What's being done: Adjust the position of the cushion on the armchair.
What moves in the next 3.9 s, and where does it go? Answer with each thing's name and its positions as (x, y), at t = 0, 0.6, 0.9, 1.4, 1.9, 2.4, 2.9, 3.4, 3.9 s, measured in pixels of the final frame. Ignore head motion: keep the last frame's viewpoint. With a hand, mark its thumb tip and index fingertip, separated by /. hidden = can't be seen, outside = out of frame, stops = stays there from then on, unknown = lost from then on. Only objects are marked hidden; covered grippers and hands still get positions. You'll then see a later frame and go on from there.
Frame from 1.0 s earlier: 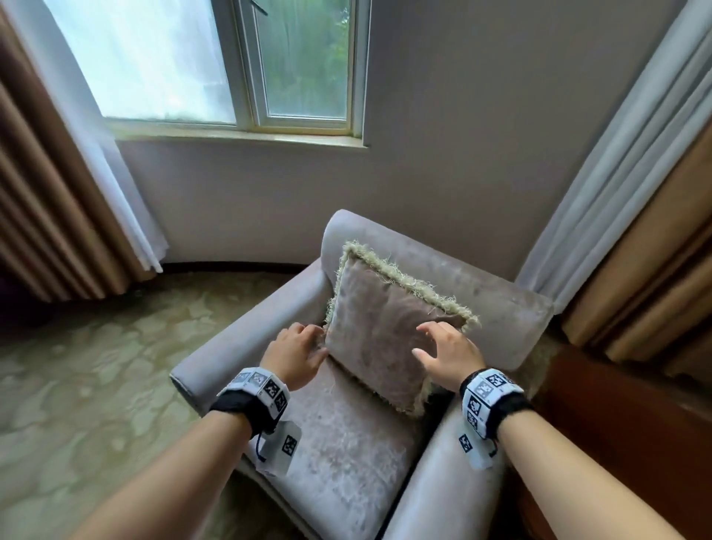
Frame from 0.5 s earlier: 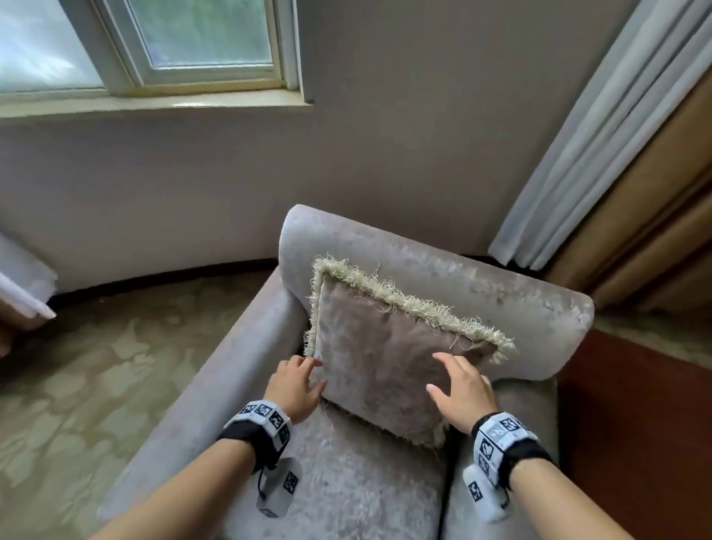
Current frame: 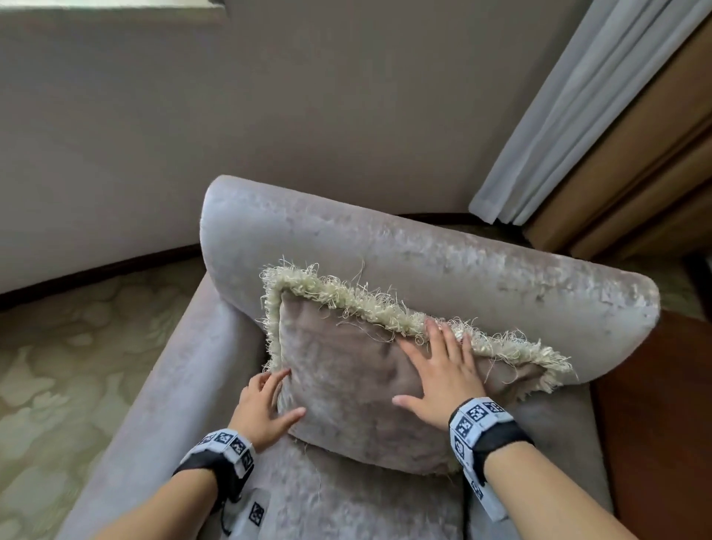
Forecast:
taupe fringed cushion: (378, 384) (377, 387) (389, 391) (400, 365) (389, 367) (391, 365) (392, 368) (397, 359) (399, 354)
left hand: (306, 411)/(290, 373) (335, 416)/(306, 366) (332, 430)/(312, 367) (331, 391)/(344, 317) (333, 383)/(337, 320) (346, 403)/(361, 317) (341, 403)/(357, 326) (344, 394)/(356, 321) (347, 402)/(359, 311)
right hand: (390, 396)/(399, 338) (391, 412)/(412, 364) (422, 443)/(462, 386) (445, 422)/(497, 368) (444, 410)/(492, 367) (422, 396)/(467, 332) (425, 410)/(469, 342) (429, 404)/(469, 336) (434, 402)/(473, 328)

